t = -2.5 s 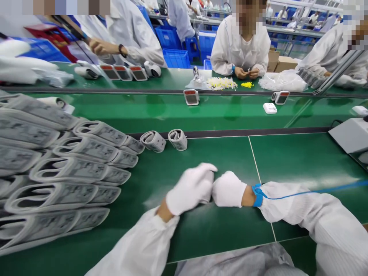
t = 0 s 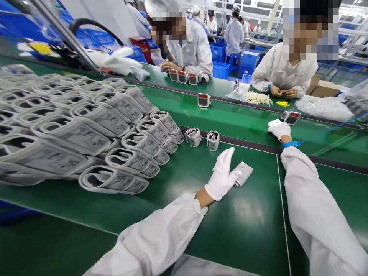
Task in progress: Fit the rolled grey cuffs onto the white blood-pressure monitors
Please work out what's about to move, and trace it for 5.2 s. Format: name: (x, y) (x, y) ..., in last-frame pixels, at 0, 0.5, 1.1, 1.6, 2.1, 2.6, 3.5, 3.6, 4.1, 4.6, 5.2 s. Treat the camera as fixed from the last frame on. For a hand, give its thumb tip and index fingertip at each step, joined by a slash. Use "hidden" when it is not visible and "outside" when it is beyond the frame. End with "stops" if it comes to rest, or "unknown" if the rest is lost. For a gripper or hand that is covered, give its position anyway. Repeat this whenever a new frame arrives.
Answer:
rolled grey cuff: (242, 174) (215, 165) (248, 164) (241, 172) (248, 168) (245, 173) (242, 183) (244, 187) (251, 175) (243, 183) (237, 182)
white blood-pressure monitor: hidden (216, 159) (234, 165) (237, 167) (241, 179) (234, 174) (240, 178) (240, 176) (251, 171) (251, 168) (245, 167)
left hand: (240, 173)/(232, 148) (218, 150)/(216, 142) (237, 165)/(234, 159) (238, 169)/(238, 161) (245, 194)/(238, 157) (222, 160)/(239, 168) (235, 173)/(238, 170) (239, 182)/(236, 166) (237, 181)/(239, 159) (239, 176)/(234, 159) (231, 162)/(235, 164)

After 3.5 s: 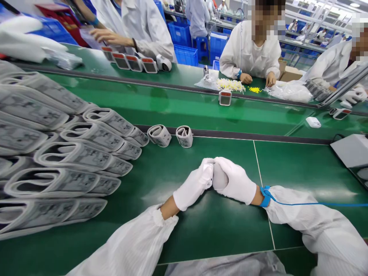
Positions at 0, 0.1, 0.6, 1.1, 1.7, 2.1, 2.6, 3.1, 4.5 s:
rolled grey cuff: (219, 176) (222, 179) (230, 165) (221, 176) (211, 178) (219, 181) (230, 174) (221, 181) (182, 87)
white blood-pressure monitor: (208, 173) (212, 172) (228, 163) (227, 160) (212, 162) (226, 160) (244, 154) (229, 162) (185, 76)
white blood-pressure monitor: (313, 122) (313, 122) (313, 122) (313, 122) (313, 122) (313, 122) (313, 122) (313, 122) (261, 116)
left hand: (212, 167)/(217, 163) (219, 174)/(215, 159) (217, 174)/(216, 152) (217, 169)/(210, 153) (207, 156)/(213, 157) (210, 157)/(217, 160) (220, 162)/(218, 160) unknown
right hand: (215, 181)/(211, 162) (215, 181)/(211, 162) (219, 177)/(220, 152) (223, 160)/(217, 154) (221, 171)/(214, 158) (220, 175)/(219, 170) (218, 171)/(219, 168) (215, 174)/(221, 173) (256, 112)/(266, 110)

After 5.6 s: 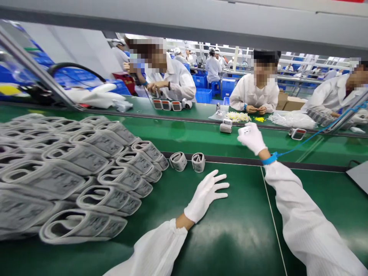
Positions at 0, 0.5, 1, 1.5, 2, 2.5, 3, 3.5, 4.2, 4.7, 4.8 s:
rolled grey cuff: (198, 162) (198, 162) (199, 159) (218, 174) (225, 170) (216, 173) (224, 175) (222, 179) (220, 184) (219, 187) (219, 189)
white blood-pressure monitor: (245, 132) (203, 190) (190, 186) (198, 188) (205, 183) (205, 193) (203, 190) (202, 186) (201, 187) stops
left hand: (214, 177)/(219, 170) (212, 180)/(217, 173) (193, 174)/(195, 170) (203, 174)/(205, 169) (214, 186)/(207, 168) (214, 183)/(216, 170) (208, 179)/(219, 175) (200, 172)/(220, 180) (201, 176)/(219, 182) (203, 179)/(218, 191) (204, 181)/(216, 191)
right hand: (236, 140)/(242, 128) (216, 183)/(207, 169) (198, 164)/(194, 154) (212, 187)/(215, 165) (221, 183)/(226, 158) (214, 190)/(219, 163) (222, 190)/(219, 162) (218, 197)/(217, 169) (215, 202)/(214, 175) stops

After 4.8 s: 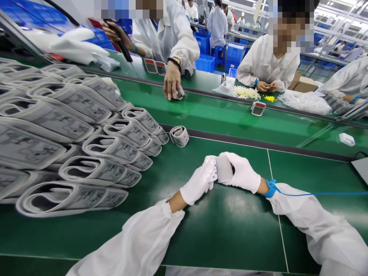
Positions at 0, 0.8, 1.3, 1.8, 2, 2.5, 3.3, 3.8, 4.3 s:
rolled grey cuff: (224, 169) (244, 166) (256, 175) (260, 171) (263, 171) (266, 176) (267, 193) (257, 176) (246, 163)
white blood-pressure monitor: (213, 170) (224, 161) (260, 160) (261, 154) (266, 154) (268, 158) (271, 176) (261, 160) (239, 151)
left hand: (210, 160)/(220, 170) (214, 169)/(214, 148) (223, 169)/(217, 152) (223, 167)/(218, 154) (224, 168)/(219, 158) (225, 172)/(222, 170) (224, 162)/(223, 162) (223, 173)/(220, 173) (217, 158)/(214, 150)
right hand: (218, 181)/(218, 157) (218, 176)/(222, 157) (228, 156)/(221, 151) (225, 168)/(217, 156) (225, 169)/(216, 159) (225, 176)/(216, 166) (225, 175)/(219, 168) (226, 180)/(222, 176) (231, 151)/(226, 146)

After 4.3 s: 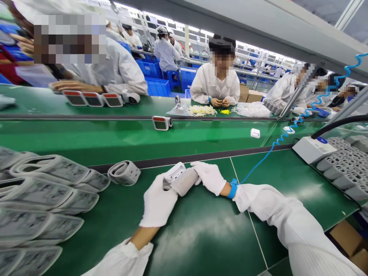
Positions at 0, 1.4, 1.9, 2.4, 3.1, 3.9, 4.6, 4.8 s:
rolled grey cuff: (185, 182) (165, 126) stops
rolled grey cuff: (124, 173) (124, 173) (124, 173) (124, 173) (130, 171) (182, 174) (190, 175) (187, 179)
white blood-pressure monitor: (174, 172) (163, 118) stops
white blood-pressure monitor: (255, 133) hidden hidden hidden (159, 188) (164, 182) (165, 186) (167, 189)
left hand: (179, 183)/(176, 175) (181, 180)/(184, 169) (182, 178)/(184, 170) (170, 172)/(176, 162) (161, 175)/(167, 173) (180, 182)/(175, 171) (148, 177)/(175, 169) (152, 178)/(181, 174)

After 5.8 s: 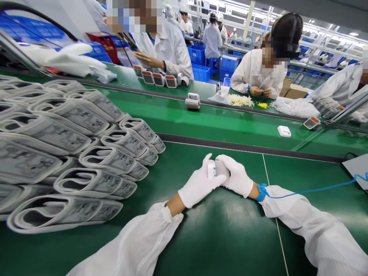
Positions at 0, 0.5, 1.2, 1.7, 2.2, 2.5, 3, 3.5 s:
rolled grey cuff: (222, 170) (223, 163) (214, 170) (212, 174) (212, 177) (213, 179) (213, 182) (212, 176)
white blood-pressure monitor: (211, 169) (213, 162) (210, 157) (212, 159) (214, 161) (214, 163) (214, 166) (212, 161)
left hand: (224, 179)/(214, 156) (217, 175)/(216, 154) (216, 166)/(214, 151) (214, 162)/(218, 154) (216, 169)/(217, 157) (215, 165)/(217, 159) (215, 165)/(220, 162) (214, 159)/(216, 157)
right hand: (215, 178)/(216, 159) (216, 176)/(218, 156) (221, 165)/(216, 155) (221, 166)/(215, 157) (220, 173)/(217, 167) (221, 175)/(217, 168) (218, 177)/(221, 174) (216, 171)/(216, 167)

